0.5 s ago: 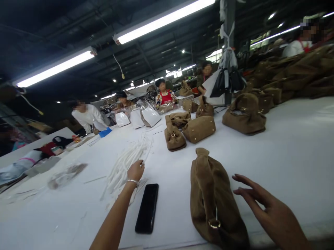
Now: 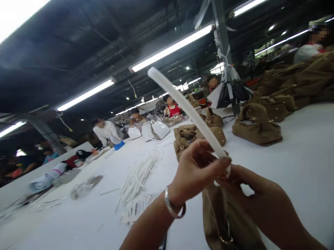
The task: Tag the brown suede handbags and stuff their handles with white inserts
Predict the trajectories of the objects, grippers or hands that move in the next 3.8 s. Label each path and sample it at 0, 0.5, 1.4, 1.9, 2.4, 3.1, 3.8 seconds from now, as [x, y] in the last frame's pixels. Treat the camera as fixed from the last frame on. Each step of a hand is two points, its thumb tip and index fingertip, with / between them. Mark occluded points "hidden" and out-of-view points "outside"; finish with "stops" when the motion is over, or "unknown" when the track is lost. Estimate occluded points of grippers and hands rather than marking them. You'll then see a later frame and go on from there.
brown suede handbag: [227, 219] [227, 207] [241, 236] [237, 240] [236, 237] [241, 240] [232, 236]
white foam handle insert: [190, 111] [289, 176] outside [237, 192] [234, 195] [228, 200] [219, 195]
left hand: [230, 158]/[219, 150] [217, 176]/[216, 158] [220, 171]/[219, 162] [212, 185]/[219, 181] [211, 183]/[218, 176] [219, 203]/[220, 195] [216, 216]/[214, 207]
right hand: [221, 180]/[219, 166] [264, 186]/[253, 175] [227, 188]/[219, 181] [221, 186]/[213, 180] unknown

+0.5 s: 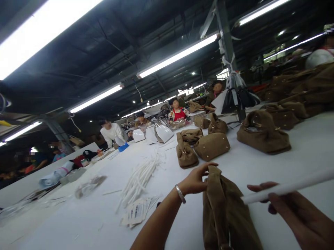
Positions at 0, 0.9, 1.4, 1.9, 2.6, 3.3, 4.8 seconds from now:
brown suede handbag: [227, 215] [242, 248] outside [236, 248] outside [231, 246] [226, 244]
white foam handle insert: [292, 186] outside [238, 200] [234, 203] [227, 207] [218, 202] hidden
left hand: [217, 183]/[217, 164] [221, 178]/[219, 168] [212, 191]/[219, 187] [211, 189]/[218, 183] [217, 209]/[218, 201] [213, 223]/[212, 213] [206, 206]/[208, 200]
right hand: [265, 195]/[255, 183] [227, 195]/[219, 188] [221, 193]/[214, 186] unknown

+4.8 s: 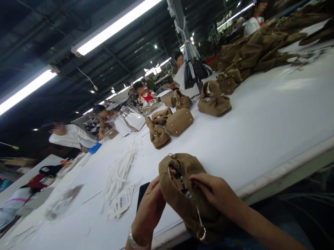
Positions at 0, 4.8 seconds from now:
left hand: [167, 180]/[170, 173] [184, 169]/[185, 165]
right hand: [198, 182]/[189, 178] [205, 200]/[194, 184]

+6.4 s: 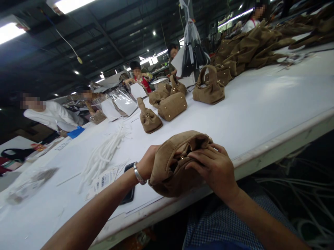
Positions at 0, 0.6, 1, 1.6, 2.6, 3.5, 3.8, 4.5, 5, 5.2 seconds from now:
brown suede handbag: [178, 165] [176, 162] [179, 164] [186, 170] [180, 164] [197, 172] [194, 171] [193, 173] [189, 180] [187, 173]
left hand: [177, 161]/[181, 153] [168, 143]/[172, 140] unknown
right hand: [188, 160]/[189, 156] [193, 163]/[192, 153] [204, 166]/[207, 145] [211, 169]/[214, 158] [195, 169]/[189, 156] [216, 180]/[216, 161] [215, 178]/[213, 160] [213, 176]/[208, 159] [202, 166]/[193, 153] [196, 165]/[188, 156]

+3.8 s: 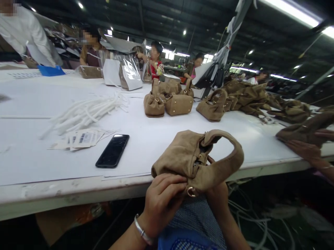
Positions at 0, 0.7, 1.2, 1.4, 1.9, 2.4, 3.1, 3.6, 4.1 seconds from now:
brown suede handbag: [192, 162] [191, 162] [191, 165] [192, 159] [193, 153] [182, 162] [188, 162] [192, 163] [193, 160]
left hand: [184, 192]/[188, 188] [185, 195]/[191, 191] [178, 184]/[187, 182] [186, 155]/[190, 147] unknown
right hand: [202, 174]/[205, 160] [202, 172]/[203, 158] [200, 160]/[197, 148] [199, 157]/[195, 147] [196, 151]/[192, 145] [199, 152]/[195, 147] [205, 161]/[205, 150] [206, 168]/[212, 153] [208, 164]/[212, 155]

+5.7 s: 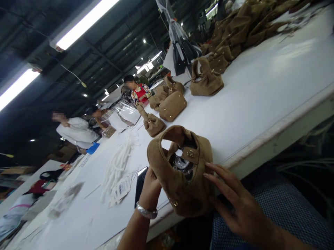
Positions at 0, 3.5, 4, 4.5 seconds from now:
brown suede handbag: [182, 171] [199, 138] stops
white paper hang tag: hidden [123, 193] [125, 190] [110, 198]
left hand: [171, 170]/[166, 161] [127, 180]/[126, 178] [129, 176]/[128, 174] [106, 169]/[108, 167]

